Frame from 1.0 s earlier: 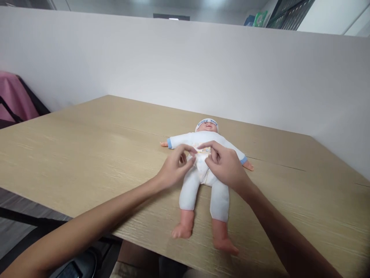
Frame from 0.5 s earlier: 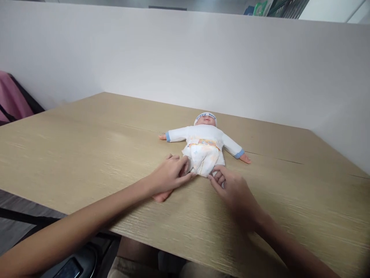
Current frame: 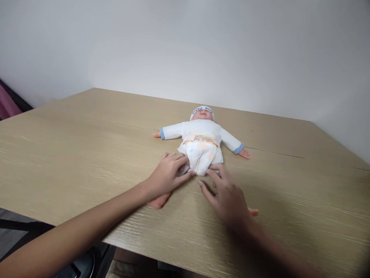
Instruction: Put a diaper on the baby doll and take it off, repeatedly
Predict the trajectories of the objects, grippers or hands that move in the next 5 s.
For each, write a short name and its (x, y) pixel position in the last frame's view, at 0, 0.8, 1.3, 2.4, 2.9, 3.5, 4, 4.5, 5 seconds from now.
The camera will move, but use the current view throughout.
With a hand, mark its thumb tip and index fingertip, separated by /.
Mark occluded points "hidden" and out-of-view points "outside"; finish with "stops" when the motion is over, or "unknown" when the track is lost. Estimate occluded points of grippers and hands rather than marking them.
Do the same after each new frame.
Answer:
left hand: (195, 172)/(185, 172) (191, 170)/(187, 170) (191, 170)/(180, 160) (191, 163)/(190, 162) (192, 167)/(190, 169) (192, 164)/(195, 163) (192, 164)/(193, 164) (188, 158)/(189, 163) (187, 156)/(187, 161)
right hand: (204, 180)/(204, 175) (206, 180)/(206, 172) (209, 173)/(217, 166) (210, 173)/(210, 173) (210, 174)/(210, 172) (211, 173)/(210, 172) (207, 174)/(206, 174) (210, 168)/(212, 176) (211, 167)/(215, 176)

